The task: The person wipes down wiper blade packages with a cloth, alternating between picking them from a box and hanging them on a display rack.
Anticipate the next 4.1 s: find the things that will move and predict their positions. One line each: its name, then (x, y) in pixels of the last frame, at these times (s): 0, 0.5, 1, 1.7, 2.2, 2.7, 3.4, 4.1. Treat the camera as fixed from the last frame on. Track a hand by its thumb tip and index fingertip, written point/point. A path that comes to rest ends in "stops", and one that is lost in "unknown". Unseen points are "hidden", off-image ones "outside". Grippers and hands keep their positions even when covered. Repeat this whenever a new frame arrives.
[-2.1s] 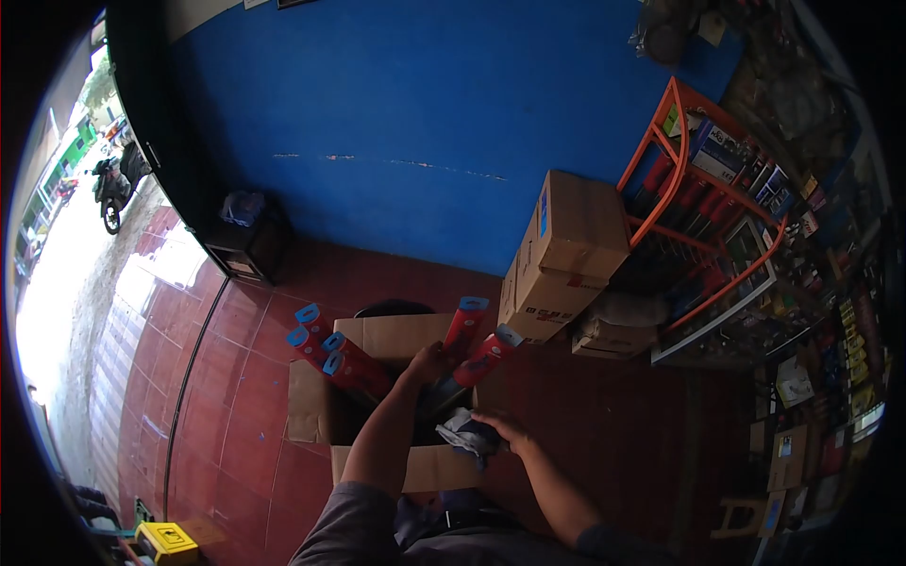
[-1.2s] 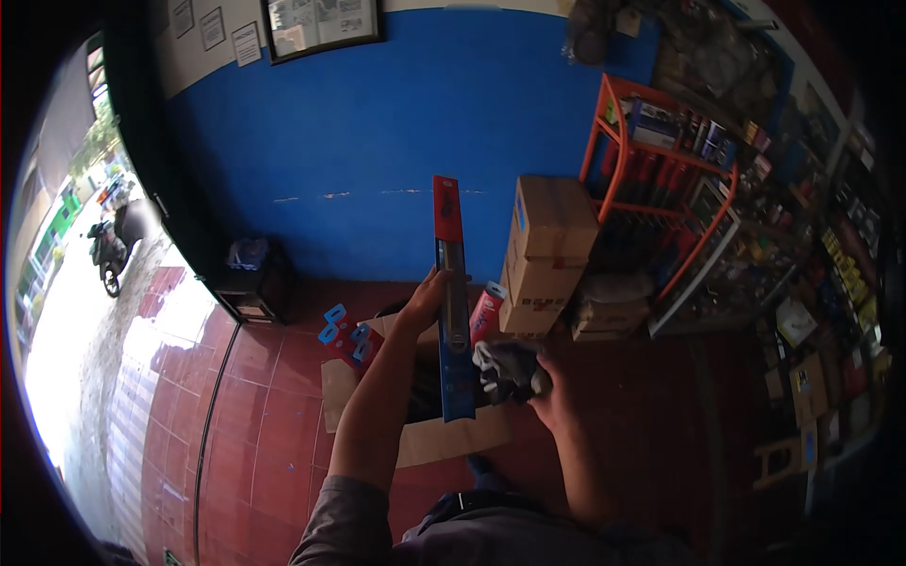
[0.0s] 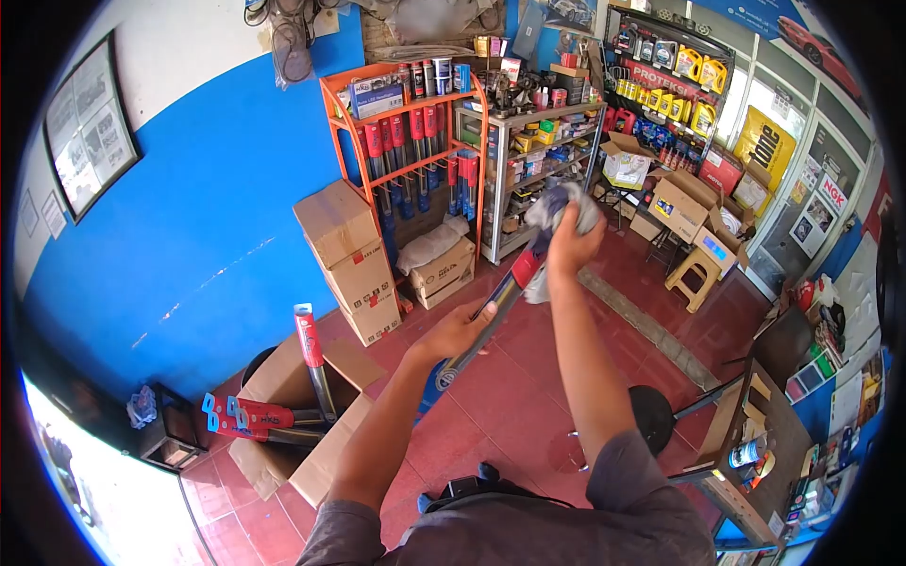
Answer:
grey and navy cloth: (558, 219) (446, 369) (508, 257) (482, 264) (430, 380) (440, 391) (450, 386) (465, 391)
red and blue wiper blade package: (491, 314) (445, 261) (474, 295) (455, 274) (414, 259) (417, 255) (412, 249) (411, 250)
left hand: (494, 305)/(501, 306) (430, 242)/(454, 246) (464, 291)/(472, 293) (470, 257)/(448, 231) (431, 244)/(400, 228) (436, 241)/(404, 216) (424, 228)/(391, 206) (427, 234)/(385, 211)
right hand: (574, 205)/(592, 206) (453, 390)/(458, 369) (521, 232)/(515, 225) (499, 233)/(477, 228) (442, 336)/(422, 354) (437, 358)/(417, 365) (471, 352)/(450, 353) (483, 360)/(463, 373)

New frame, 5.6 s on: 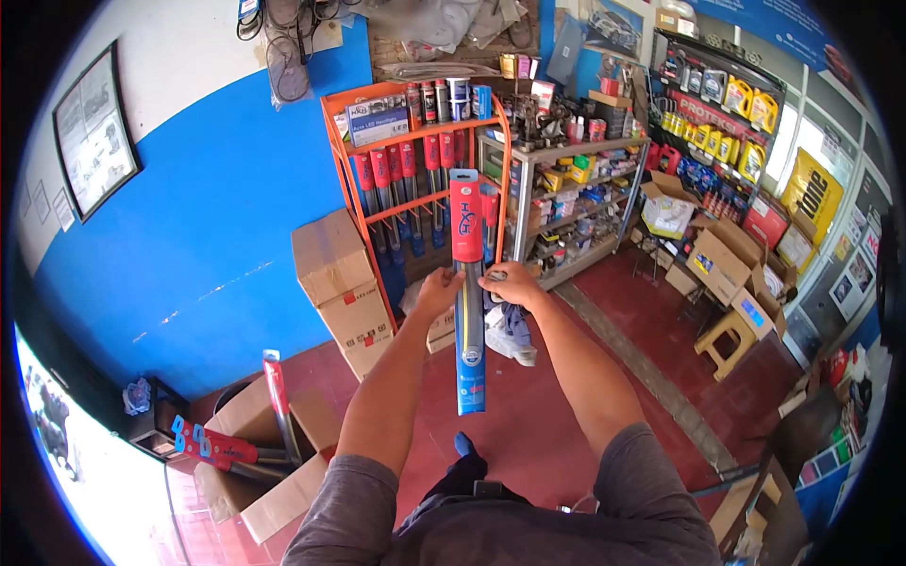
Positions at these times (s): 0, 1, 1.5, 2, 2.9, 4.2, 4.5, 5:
grey and navy cloth: (508, 325) (464, 197) (459, 213) (461, 213) (441, 182) (426, 211) (436, 210) (406, 191)
red and blue wiper blade package: (469, 294) (445, 191) (441, 208) (446, 210) (422, 170) (402, 191) (405, 188) hidden
left hand: (463, 274)/(454, 280) (442, 175)/(434, 188) (438, 197)/(434, 202) (441, 202)/(437, 209) (424, 170)/(414, 168) (407, 194)/(395, 197) (408, 200)/(394, 202) (416, 207)/(387, 206)
right hand: (476, 282)/(485, 282) (450, 182)/(448, 184) (447, 201)/(446, 202) (451, 204)/(453, 204) (427, 166)/(428, 160) (410, 186)/(416, 184) (420, 186)/(425, 185) (401, 168)/(404, 172)

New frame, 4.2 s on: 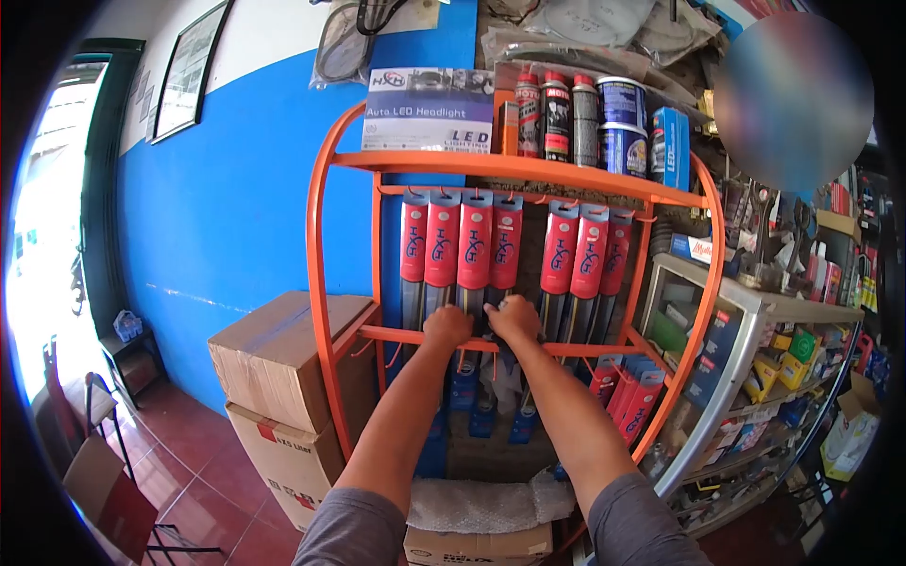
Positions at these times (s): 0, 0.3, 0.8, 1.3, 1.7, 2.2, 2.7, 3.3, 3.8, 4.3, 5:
grey and navy cloth: (501, 371) (515, 375) (394, 271) hidden hidden hidden hidden hidden hidden hidden hidden
red and blue wiper blade package: hidden hidden hidden hidden hidden hidden hidden (58, 409) (35, 297) hidden hidden
left hand: (474, 319)/(452, 315) (463, 328)/(438, 321) (383, 325)/(338, 292) unknown
right hand: (488, 304)/(504, 307) (503, 311)/(519, 315) (414, 207)/(425, 225) unknown

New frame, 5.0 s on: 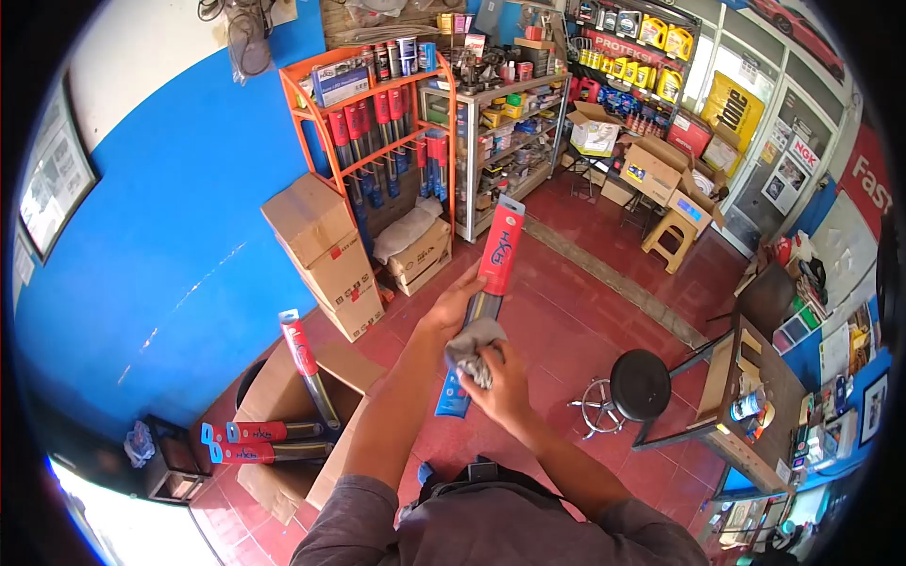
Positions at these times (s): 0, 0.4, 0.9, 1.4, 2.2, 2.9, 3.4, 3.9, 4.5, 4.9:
grey and navy cloth: (474, 350) (519, 260) (447, 346) (481, 242) (497, 203) (453, 287) (499, 332) (510, 213) (450, 160) (434, 144)
red and blue wiper blade package: (480, 311) (475, 318) (449, 288) (462, 247) (470, 202) (403, 162) (428, 171) (461, 189) (417, 158) (408, 144)
left hand: (485, 275)/(489, 262) (492, 284)/(496, 275) (440, 239)/(450, 238) (466, 206)/(478, 217) (485, 168)/(449, 152) (407, 98)/(407, 111) (420, 109)/(421, 135) (468, 160)/(450, 170) (414, 137)/(409, 146) (411, 121)/(404, 131)
right hand: (462, 380)/(476, 351) (518, 248)/(536, 234) (440, 368)/(442, 346) (467, 258)/(474, 230) (528, 147)/(500, 145) (448, 251)/(442, 248) (483, 295)/(489, 296) (483, 175)/(483, 166) (422, 146)/(428, 146) (413, 139)/(415, 139)

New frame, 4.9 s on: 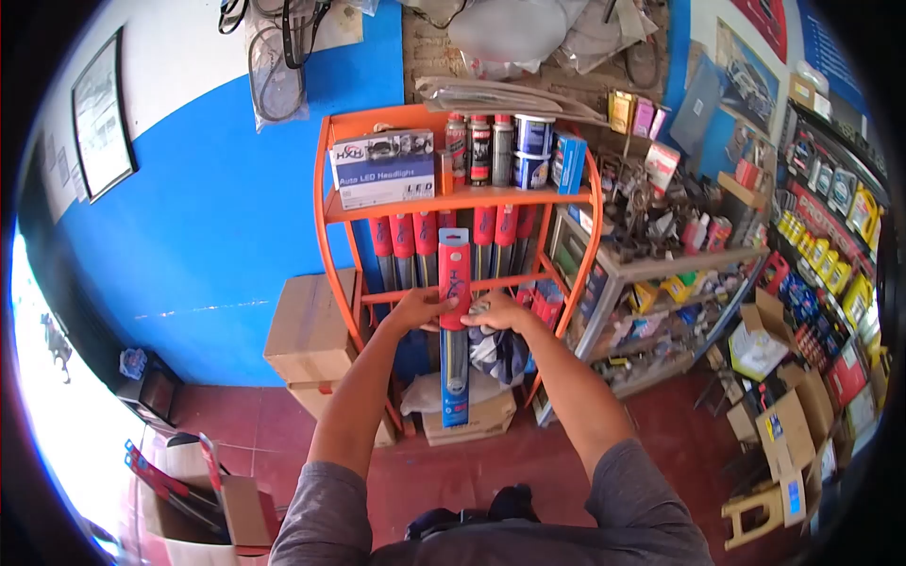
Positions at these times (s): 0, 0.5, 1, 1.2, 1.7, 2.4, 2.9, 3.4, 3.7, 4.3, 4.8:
grey and navy cloth: (495, 348) (496, 328) (489, 339) (497, 330) (519, 280) (491, 295) (487, 283) (484, 288) (488, 279) (386, 357) (218, 515)
red and blue wiper blade package: (454, 328) (466, 319) (461, 324) (468, 315) (479, 245) (466, 265) (462, 252) (461, 256) (461, 256) hidden hidden
left hand: (458, 303)/(451, 308) (470, 294)/(461, 303) (457, 309)/(457, 314) (464, 314)/(460, 315) (480, 255)/(469, 247) (463, 267)/(454, 266) (461, 248)/(452, 243) (454, 248)/(445, 248) (438, 264)/(431, 266) (344, 375)/(327, 379) outside
right hand: (463, 326)/(473, 321) (477, 311)/(479, 308) (476, 321)/(473, 317) (485, 315)/(483, 311) (493, 251)/(498, 244) (474, 265)/(479, 261) (472, 246)/(476, 246) (473, 262)/(479, 247) (473, 252)/(478, 248) (334, 331)/(341, 322) (172, 488)/(184, 485)

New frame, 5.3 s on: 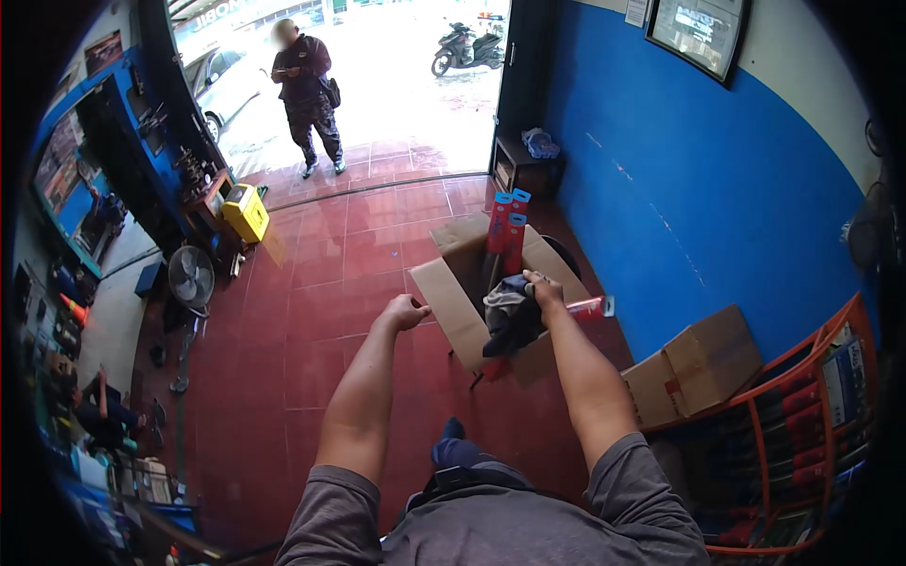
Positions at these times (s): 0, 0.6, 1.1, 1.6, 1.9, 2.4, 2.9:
grey and navy cloth: (511, 314) (498, 311) (499, 301) (515, 262) (556, 324) (584, 494) (602, 552)
red and blue wiper blade package: (512, 266) (512, 266) (514, 279) (560, 264) (619, 357) (639, 467) (654, 529)
left hand: (427, 307)/(415, 307) (491, 223)/(488, 212) (527, 219)/(526, 221) (611, 200)/(610, 206) (619, 302)/(614, 320) (653, 460)/(650, 461) (670, 534)/(669, 537)
right hand: (525, 272)/(526, 277) (511, 278)/(515, 285) (507, 272)/(530, 287) (538, 238)/(547, 247) (609, 313)/(608, 321) (649, 506)/(642, 493) (555, 514)/(589, 533)

